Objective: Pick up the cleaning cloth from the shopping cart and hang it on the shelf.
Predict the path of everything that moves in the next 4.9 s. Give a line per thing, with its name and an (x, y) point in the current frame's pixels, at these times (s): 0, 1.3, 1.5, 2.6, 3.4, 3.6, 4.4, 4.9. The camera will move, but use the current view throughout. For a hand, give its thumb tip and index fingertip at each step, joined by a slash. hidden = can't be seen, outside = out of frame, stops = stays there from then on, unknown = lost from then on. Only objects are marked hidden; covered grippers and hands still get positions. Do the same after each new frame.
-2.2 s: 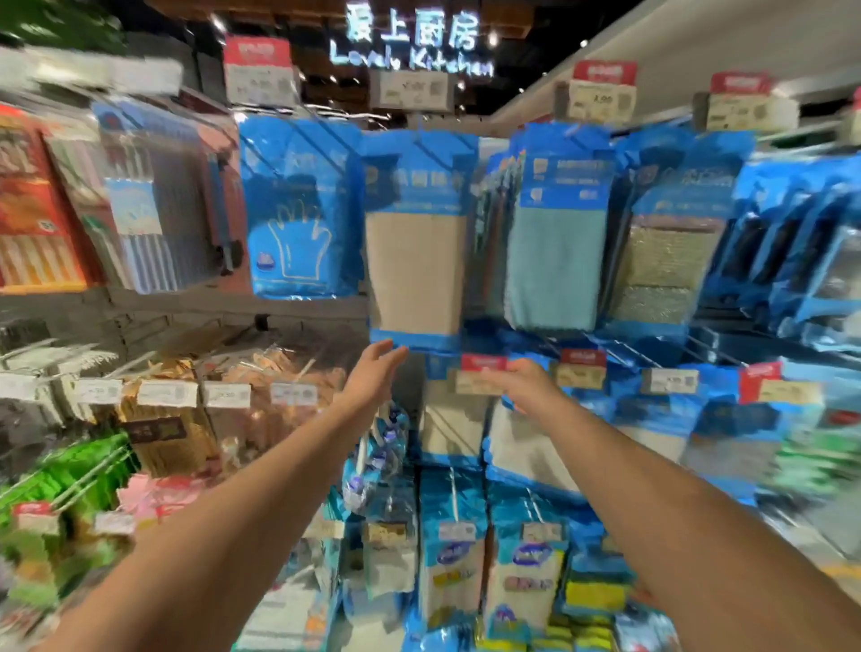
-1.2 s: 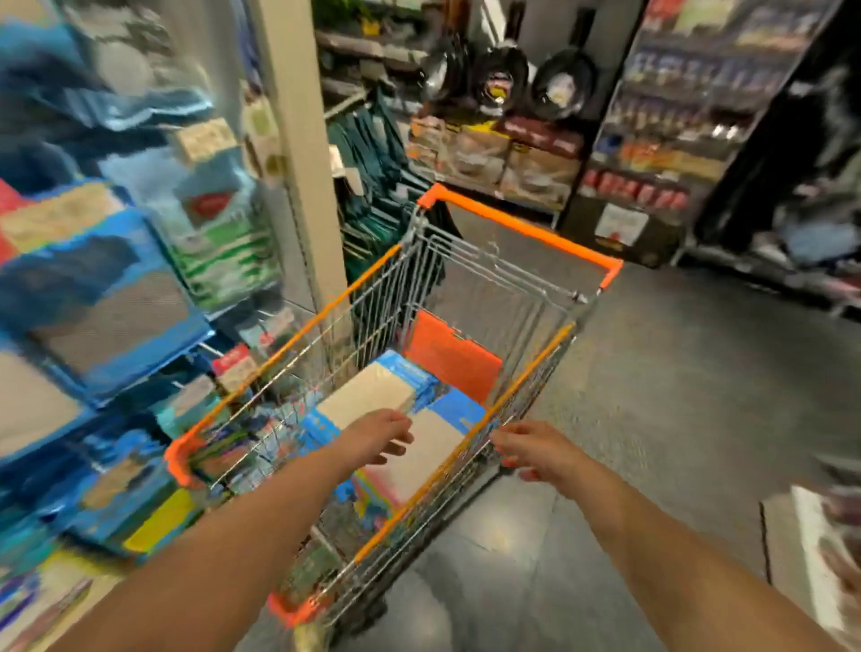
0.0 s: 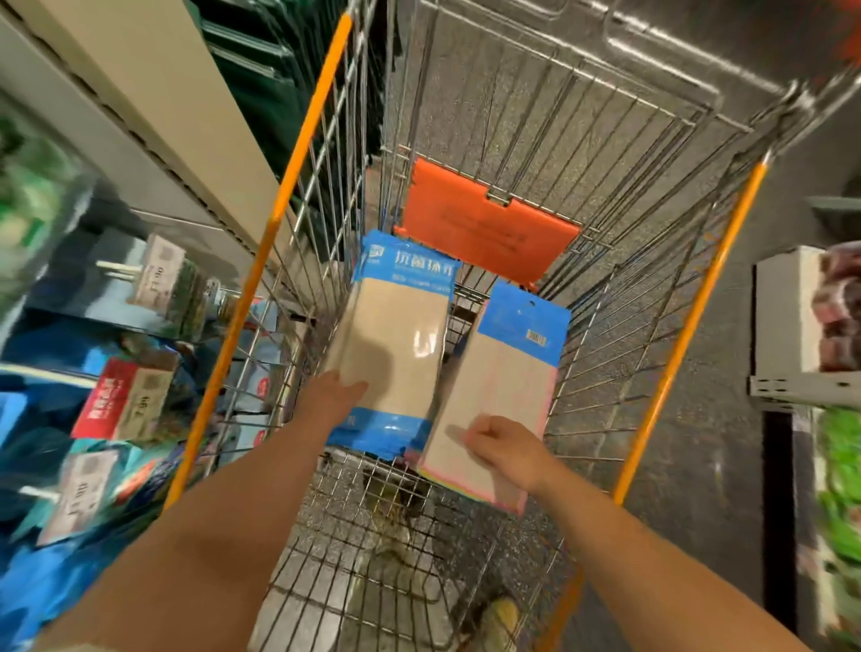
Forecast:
beige cloth pack in blue wrapper: (393, 343) (488, 386) (493, 390) (526, 385) hidden hidden hidden hidden
beige cloth pack in blue wrapper: hidden (384, 339) (387, 338) (339, 591) hidden hidden hidden hidden
left hand: (365, 381)/(338, 375) (358, 364)/(331, 359) (363, 385)/(336, 373) outside/(220, 622) unknown
right hand: (454, 429)/(475, 452) (489, 407)/(498, 405) (494, 412)/(503, 412) (654, 579)/(645, 553) unknown

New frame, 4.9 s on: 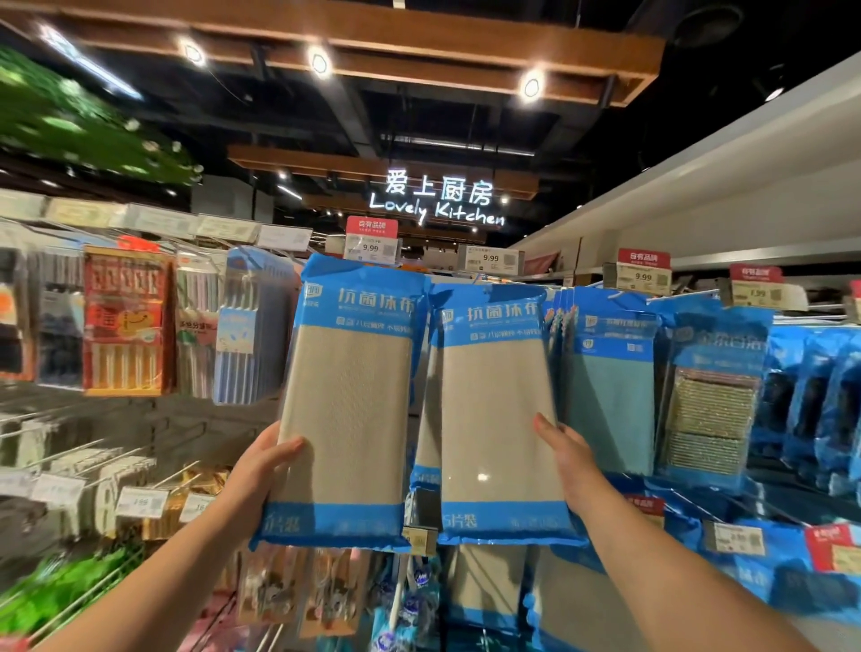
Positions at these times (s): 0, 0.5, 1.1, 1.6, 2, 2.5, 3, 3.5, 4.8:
beige cloth pack in blue wrapper: (350, 403) (347, 416) (457, 433) (469, 422) (470, 415) (478, 410) (477, 410) (484, 403) hidden
left hand: (313, 441)/(315, 427) (304, 461)/(312, 442) (419, 466)/(424, 451) (433, 459)/(440, 449) (435, 448)/(440, 441) (442, 437)/(447, 438) (443, 398)/(444, 397) (460, 337)/(443, 334) outside
right hand: (531, 415)/(527, 422) (516, 417)/(524, 441) (488, 421)/(492, 425) (496, 412)/(499, 410) (496, 405)/(497, 404) (501, 393)/(505, 400) (496, 401)/(502, 405) (506, 375)/(514, 392) outside

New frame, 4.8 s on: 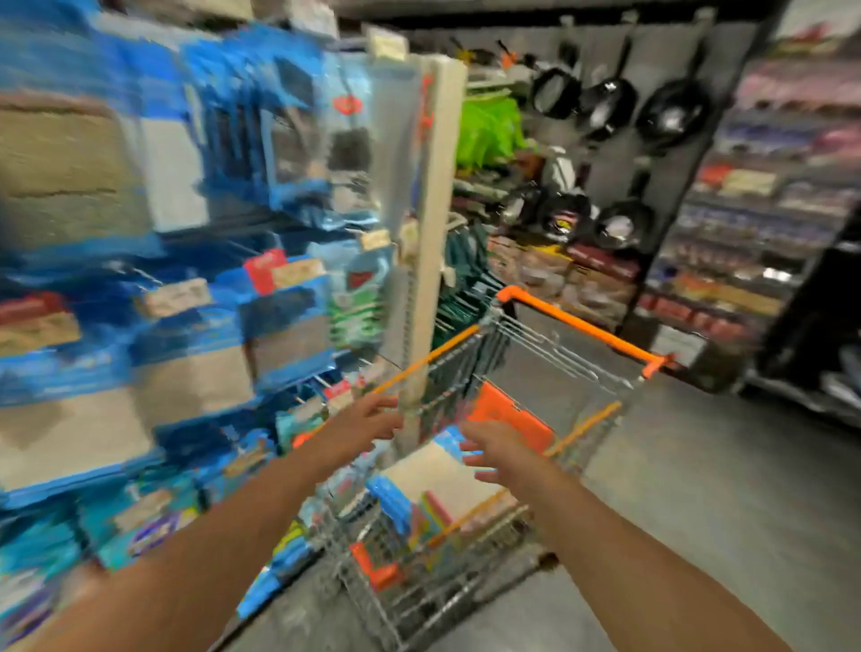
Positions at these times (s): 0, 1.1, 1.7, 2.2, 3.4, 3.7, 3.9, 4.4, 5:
white cloth pack with colored edges: (464, 518) (480, 496) (433, 480) (410, 466) (427, 386) (417, 418) (394, 440) (387, 468) (392, 466)
white cloth pack with colored edges: hidden hidden hidden (455, 419) (455, 419) (455, 419) (455, 419) (448, 452) (448, 452)
left hand: (409, 420)/(402, 408) (449, 494)/(450, 497) (408, 464)/(403, 473) (401, 456)/(403, 458) (439, 353)/(416, 348) (412, 377)/(407, 374) (416, 415)/(410, 412) (404, 442)/(398, 433) (404, 434)/(396, 432)
right hand: (455, 427)/(459, 436) (485, 479)/(485, 504) (444, 480)/(451, 491) (442, 457)/(439, 471) (477, 353)/(429, 361) (485, 422)/(468, 424) (480, 468)/(465, 479) (461, 483)/(487, 503) (466, 475)/(496, 495)

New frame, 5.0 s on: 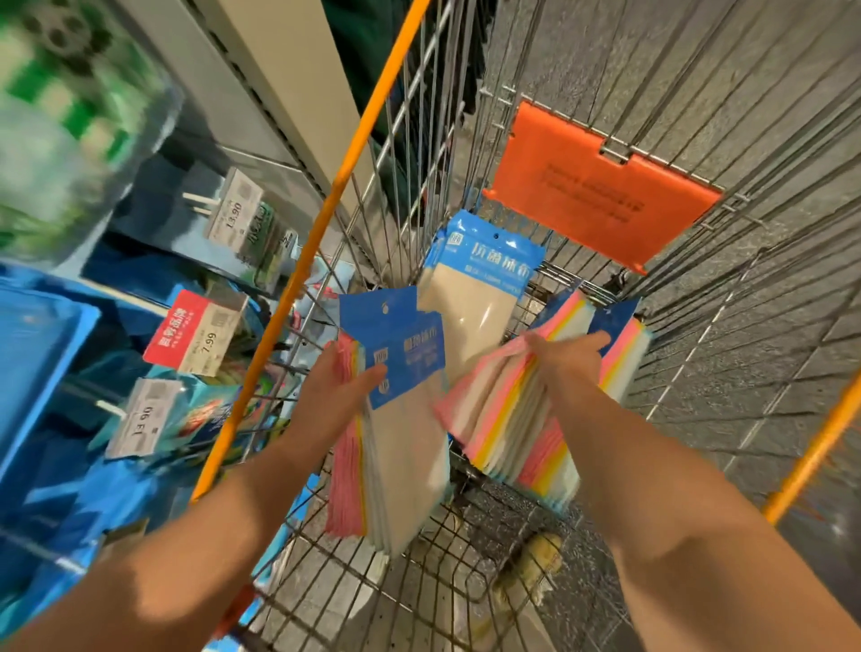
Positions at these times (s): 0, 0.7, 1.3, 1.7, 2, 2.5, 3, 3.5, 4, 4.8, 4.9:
white cloth pack with colored edges: (393, 419) (386, 407) outside hidden hidden hidden hidden hidden hidden hidden hidden
white cloth pack with colored edges: (511, 387) (563, 383) hidden hidden hidden hidden hidden hidden hidden hidden hidden
left hand: (388, 361)/(364, 332) (365, 324)/(357, 330) unknown
right hand: (524, 331)/(582, 338) (560, 323)/(586, 308) unknown

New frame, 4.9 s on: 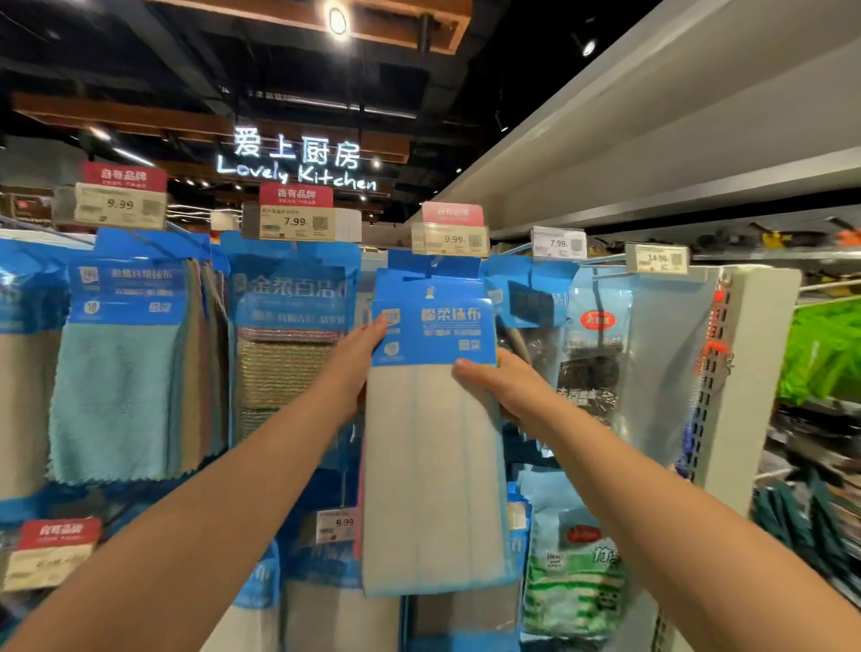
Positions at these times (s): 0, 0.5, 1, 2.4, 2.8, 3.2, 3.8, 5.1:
white cloth pack with colored edges: (433, 430) (467, 401) (449, 382) hidden hidden hidden hidden (425, 364)
white cloth pack with colored edges: (409, 389) (388, 393) hidden hidden hidden hidden hidden hidden
left hand: (394, 315)/(405, 327) (431, 219)/(413, 196) (421, 224)/(416, 204) outside outside outside outside outside
right hand: (453, 367)/(446, 355) (488, 340)/(484, 332) (464, 315)/(462, 310) outside outside outside outside outside

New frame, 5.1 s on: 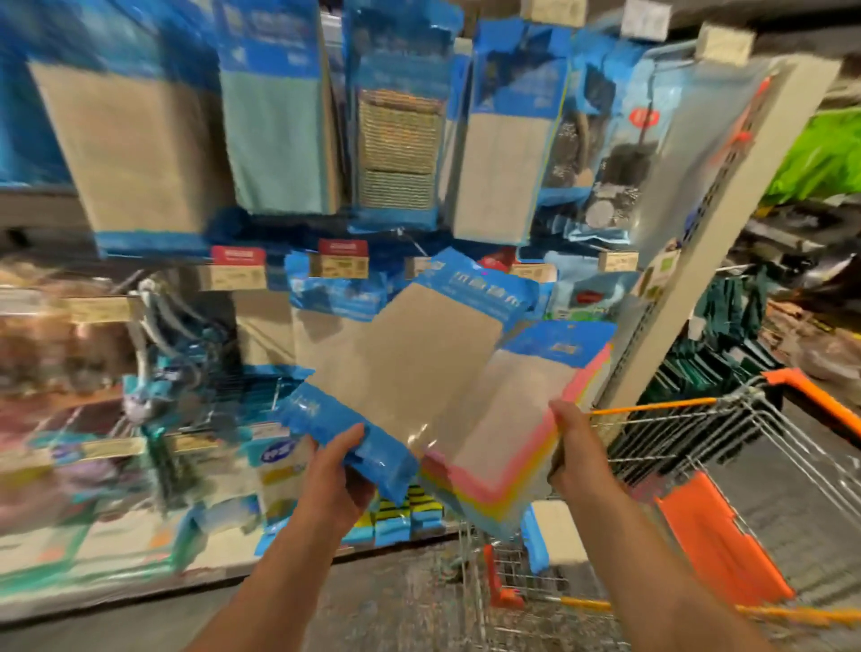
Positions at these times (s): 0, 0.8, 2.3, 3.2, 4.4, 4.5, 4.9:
beige cloth pack in blue wrapper: (410, 366) (435, 459) outside (4, 118) outside stops
white cloth pack with colored edges: (518, 419) (547, 492) (180, 227) (211, 178) (160, 190) (133, 191) (150, 237)
left hand: (371, 431)/(367, 424) (283, 517)/(260, 422) outside (12, 67)/(36, 90) (153, 128)/(165, 120) (141, 110)/(175, 138) (151, 145)/(194, 190)
right hand: (546, 396)/(538, 405) (548, 441)/(528, 430) (240, 202)/(247, 213) (265, 161)/(265, 167) (189, 147)/(216, 170) (158, 129)/(188, 162) (244, 166)/(174, 181)

